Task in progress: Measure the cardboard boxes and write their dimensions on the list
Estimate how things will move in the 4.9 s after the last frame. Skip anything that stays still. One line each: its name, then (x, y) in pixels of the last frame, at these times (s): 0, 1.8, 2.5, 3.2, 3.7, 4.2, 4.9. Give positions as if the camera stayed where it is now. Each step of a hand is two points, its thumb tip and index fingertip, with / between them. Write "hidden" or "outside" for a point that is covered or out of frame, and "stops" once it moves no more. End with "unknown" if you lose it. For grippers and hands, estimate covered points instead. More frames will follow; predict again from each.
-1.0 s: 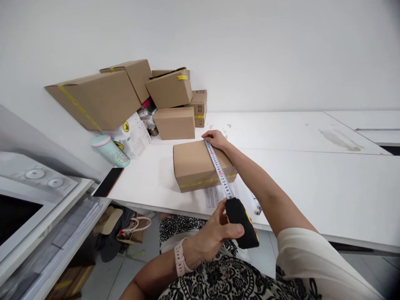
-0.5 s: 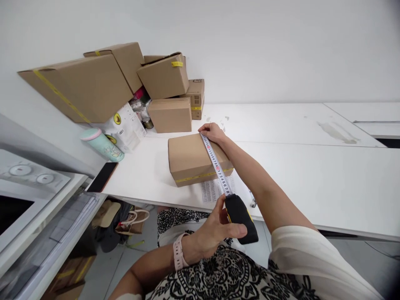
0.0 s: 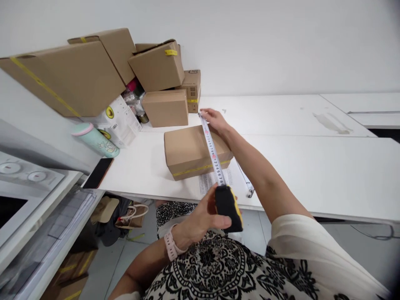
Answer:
yellow and black tape measure: (228, 208) (218, 203) (223, 213) (152, 170) (158, 188) (166, 171) (176, 150)
black and clear pen: (251, 191) (251, 191) (251, 191) (251, 191) (251, 191) (256, 182) (271, 178)
left hand: (231, 227)/(227, 191) (221, 204)/(225, 192) (227, 222)/(226, 201) (150, 177)/(154, 157) (152, 200)/(159, 171) unknown
right hand: (202, 113)/(201, 114) (202, 115)/(203, 120) (202, 121)/(203, 122) (225, 122)/(223, 126) (229, 163)/(238, 143) (255, 172)/(261, 171) (263, 179)/(260, 174)

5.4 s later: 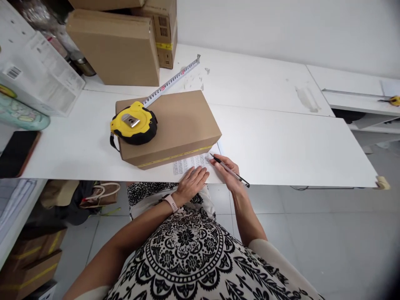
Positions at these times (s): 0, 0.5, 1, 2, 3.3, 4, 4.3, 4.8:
black and clear pen: (229, 170) (231, 163) (228, 161) (229, 161) stops
right hand: (217, 162)/(214, 158) (209, 159)/(214, 163) (208, 160)/(214, 166) (208, 160)/(215, 165) stops

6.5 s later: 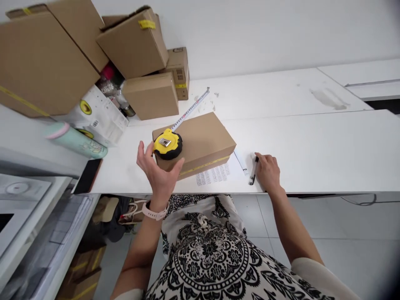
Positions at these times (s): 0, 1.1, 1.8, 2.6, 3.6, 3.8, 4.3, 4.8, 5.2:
yellow and black tape measure: (168, 144) (132, 156) (128, 154) (148, 178) (227, 193) (226, 193) (227, 194) (153, 202) (134, 175)
black and clear pen: (254, 170) (253, 178) stops
left hand: (183, 161)/(161, 146) (120, 150)/(126, 151) (113, 147)/(124, 150) (136, 190)/(148, 173) (242, 213)/(225, 181) (241, 212)/(225, 181) (242, 210)/(226, 180) (160, 219)/(146, 183) (130, 192)/(131, 155)
right hand: (262, 163)/(253, 155) (227, 135)/(233, 116) (219, 137)/(220, 122) (231, 101)/(230, 88) (185, 118)/(180, 118) (183, 118)/(181, 119) (182, 120)/(181, 121) (244, 119)/(231, 126) (233, 129)/(234, 113)

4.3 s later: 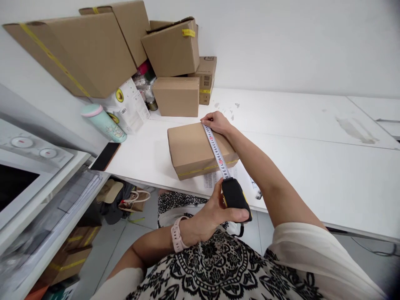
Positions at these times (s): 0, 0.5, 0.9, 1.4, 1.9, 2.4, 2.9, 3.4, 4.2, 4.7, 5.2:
sealed cardboard box with yellow tape stripe: (201, 150) (201, 150) (218, 147) (214, 135) (214, 136) (214, 136) (214, 136) (210, 159) (208, 168) (202, 167) (174, 130)
yellow and black tape measure: (236, 199) (162, 192) (152, 163) (192, 185) (217, 179) (218, 187) (212, 188) (142, 167) (170, 178) (172, 174) (152, 128)
left hand: (252, 215)/(237, 185) (169, 208)/(161, 173) (152, 175)/(155, 144) (192, 197)/(205, 162) (224, 181)/(231, 182) (230, 193)/(231, 181) (219, 200)/(224, 177) (137, 190)/(145, 144) (176, 191)/(183, 155) (180, 185)/(172, 156) (163, 139)/(153, 117)
right hand: (202, 123)/(200, 123) (263, 133)/(248, 137) (252, 140)/(255, 125) (239, 117)/(239, 109) (218, 105)/(217, 113) (216, 111)/(215, 113) (221, 99)/(218, 103) (218, 155)/(223, 135) (236, 187)/(259, 172) (228, 187)/(236, 169) (201, 138)/(203, 125)

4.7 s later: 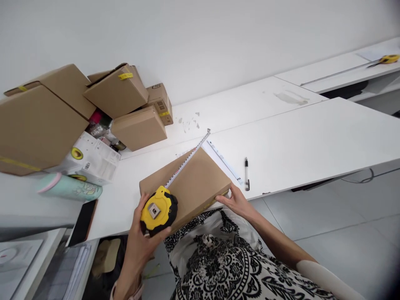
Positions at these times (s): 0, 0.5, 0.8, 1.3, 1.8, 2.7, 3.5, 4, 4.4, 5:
sealed cardboard box with yellow tape stripe: (186, 188) (147, 165) (151, 165) stops
yellow and black tape measure: (159, 211) (123, 173) (127, 168) stops
black and clear pen: (247, 174) (247, 174) (247, 174) (246, 175) (237, 174) (240, 177) stops
left hand: (167, 220)/(148, 194) (135, 181)/(117, 164) (138, 177)/(112, 167) (227, 212)/(224, 193) (223, 203)/(227, 193) stops
right hand: (215, 196)/(216, 175) (172, 163)/(172, 149) (203, 158)/(203, 152) (250, 166)/(245, 163) (232, 176)/(228, 182) (227, 183)/(236, 187) stops

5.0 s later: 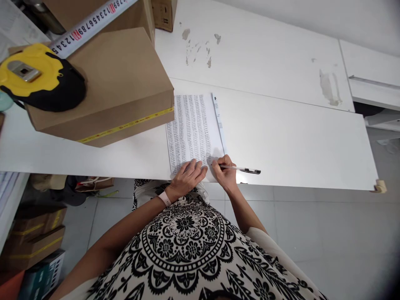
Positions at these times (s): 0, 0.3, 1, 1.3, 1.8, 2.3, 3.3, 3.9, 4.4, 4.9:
sealed cardboard box with yellow tape stripe: (104, 88) (104, 88) (104, 88) (104, 88) (104, 88) (104, 88) (104, 88) (104, 88) (113, 104) (184, 139)
yellow and black tape measure: (42, 77) (42, 77) (42, 77) (42, 77) (42, 77) (42, 77) (42, 77) (46, 87) (51, 92) (110, 133)
black and clear pen: (237, 168) (238, 169) (237, 168) (238, 168) (238, 168) (239, 168) (226, 172) (215, 176) stops
left hand: (198, 175)/(207, 168) (199, 174)/(206, 168) (199, 174)/(206, 168) (199, 174)/(206, 168) (199, 174)/(206, 168) (198, 174)/(207, 168) (203, 181)/(207, 169) (60, 99)/outside (59, 110)/(17, 85) (76, 137)/(95, 124)
right hand: (212, 160)/(219, 167) (214, 160)/(220, 167) (214, 160)/(220, 166) (214, 160)/(221, 166) (215, 160)/(221, 166) (215, 160)/(221, 166) (222, 153)/(217, 145) (196, 126)/(200, 107) (165, 116)/(166, 97) (226, 151)/(226, 134)

